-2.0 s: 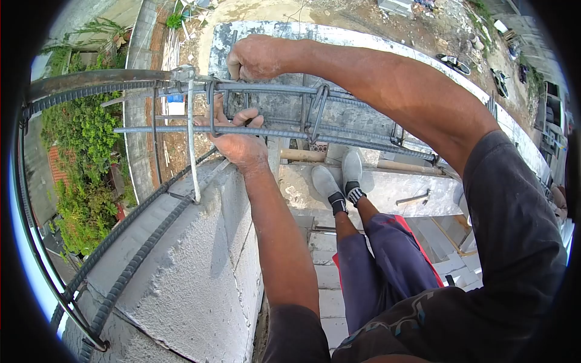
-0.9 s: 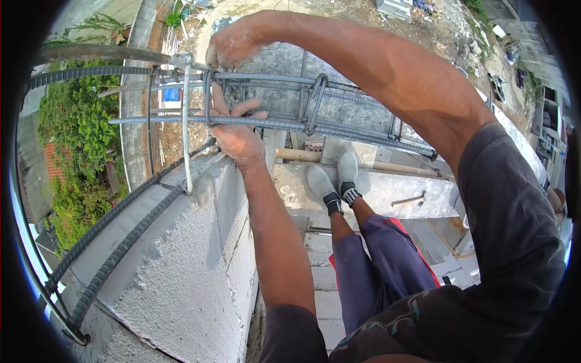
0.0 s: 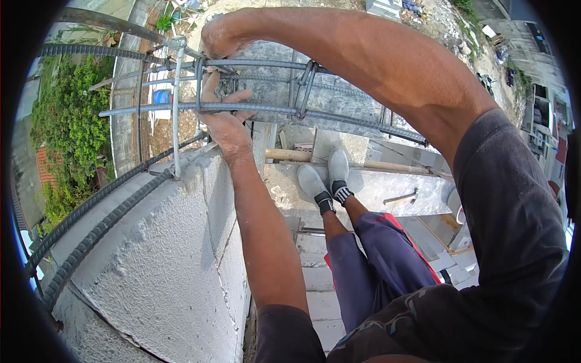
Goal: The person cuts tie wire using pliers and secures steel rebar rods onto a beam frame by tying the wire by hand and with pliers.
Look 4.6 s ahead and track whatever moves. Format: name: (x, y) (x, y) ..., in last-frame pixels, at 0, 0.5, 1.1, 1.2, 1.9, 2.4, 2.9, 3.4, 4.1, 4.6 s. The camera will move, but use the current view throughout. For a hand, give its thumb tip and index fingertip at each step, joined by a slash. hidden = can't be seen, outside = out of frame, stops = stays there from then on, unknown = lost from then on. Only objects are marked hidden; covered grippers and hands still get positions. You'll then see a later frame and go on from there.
short piece of tie wire: (203, 60) (207, 55) (215, 63) (215, 63) (212, 59) (217, 55) (203, 58) stops
left hand: (195, 93)/(214, 74) (192, 98)/(212, 77) (186, 104)/(197, 85) (179, 109)/(195, 84) (180, 97)/(201, 73) (189, 92)/(212, 73) (189, 91)/(213, 74) (191, 91)/(209, 74) (190, 93)/(212, 75) (195, 90)/(212, 75)
right hand: (214, 63)/(222, 59) (222, 54)/(227, 54) (228, 60)/(231, 57) (225, 61)/(226, 59) (218, 59)/(216, 59) (254, 58)/(251, 57) (221, 54)/(217, 51) (211, 58)/(210, 55) (219, 59)/(206, 62) (222, 60)/(215, 54)

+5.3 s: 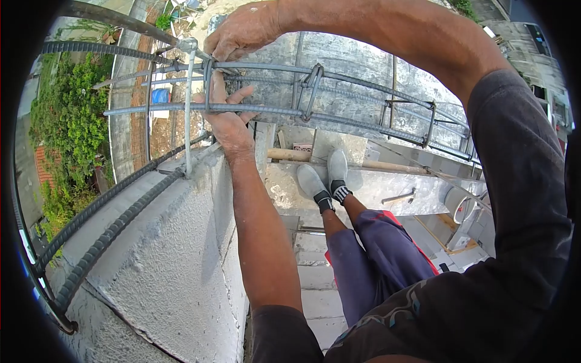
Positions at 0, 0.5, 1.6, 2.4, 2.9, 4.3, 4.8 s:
orange-handled pliers: hidden hidden (544, 211) (499, 159) (518, 230) (224, 40) (208, 40)
left hand: (201, 92)/(215, 75) (198, 94)/(217, 75) (198, 100)/(213, 77) (237, 103)/(208, 100) (228, 87)/(212, 84) (246, 95)/(237, 104) (246, 96)/(238, 107)
right hand: (232, 65)/(223, 64) (223, 62)/(223, 54) (553, 171)/(539, 164) (489, 169)/(488, 170) (506, 251)/(509, 243) (273, 22)/(260, 27) (246, 6)/(240, 17)

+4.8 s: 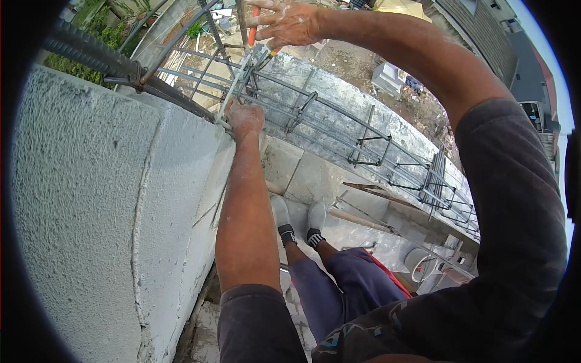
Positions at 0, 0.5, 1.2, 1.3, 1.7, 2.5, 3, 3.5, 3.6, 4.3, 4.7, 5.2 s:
left hand: (254, 109)/(245, 117) (255, 111)/(246, 113) (256, 106)/(247, 109) (253, 106)/(246, 108) (255, 107)/(247, 106) (255, 109)/(241, 102) (248, 108)/(246, 112) (258, 116)/(246, 113) (258, 114)/(247, 114) (252, 112)/(247, 117) (255, 113)/(245, 110) (251, 107)/(238, 104)
right hand: (285, 42)/(279, 47) (284, 40)/(278, 45) (280, 42)/(272, 43) (280, 42)/(272, 43) (280, 45)/(270, 43) (281, 51)/(270, 45) (274, 49)/(265, 40) (278, 48)/(264, 33) (277, 46)/(263, 33) (273, 46)/(268, 35) (262, 36)/(242, 30) (262, 45)/(262, 33)

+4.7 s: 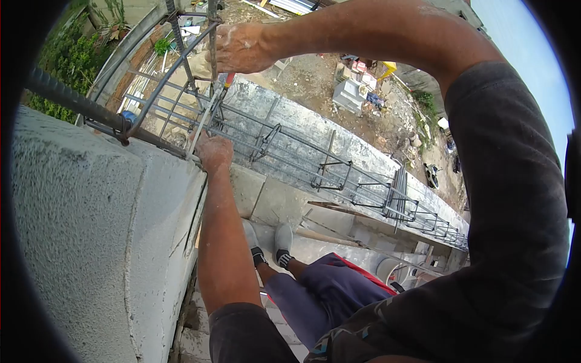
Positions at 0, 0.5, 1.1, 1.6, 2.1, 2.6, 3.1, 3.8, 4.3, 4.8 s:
right hand: (231, 68)/(212, 62) (230, 78)/(231, 65) (219, 81)/(232, 61) (241, 81)/(234, 63) (220, 83)/(245, 67) (236, 67)/(216, 61) (229, 57)/(217, 54) (258, 85)/(259, 65) (235, 71)/(222, 61) (248, 83)/(257, 70)

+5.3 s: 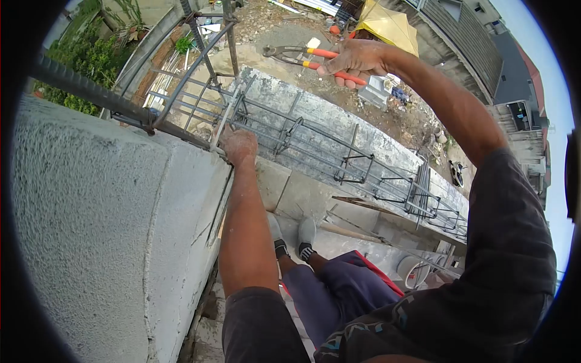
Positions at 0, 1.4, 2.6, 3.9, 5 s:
orange-handled pliers: (304, 56) (385, 275) (417, 287) (487, 232) (453, 235)
left hand: (244, 131)/(233, 128) (406, 283)/(398, 285) (444, 233)/(440, 245) (309, 306)/(309, 307) (460, 292)/(446, 291)
right hand: (320, 75)/(332, 78) (406, 310)/(415, 290) (427, 309)/(427, 299) (503, 228)/(498, 225) (479, 269)/(467, 271)

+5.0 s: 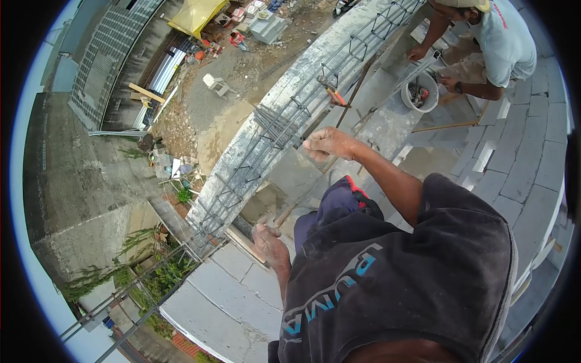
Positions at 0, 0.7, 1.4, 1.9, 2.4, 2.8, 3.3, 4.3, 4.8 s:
length of thin tie wire: hidden (303, 188) (284, 233) (278, 235) (275, 231) (272, 233) (270, 236) (265, 229) (281, 210)
left hand: (260, 225)/(269, 222) (307, 217)/(307, 224) (287, 234)/(293, 229) (269, 235)/(272, 231) (266, 234)/(271, 230) (269, 236)/(275, 234) (266, 243)/(272, 232) (254, 225)/(257, 222) (258, 203)/(258, 202)
right hand: (305, 144)/(309, 153) (295, 173)/(291, 183) (289, 250)/(295, 245) (281, 234)/(278, 236) (279, 225)/(276, 224) (272, 231)/(272, 223) (269, 234)/(272, 226) (274, 240)/(278, 229) (288, 221)/(295, 214)

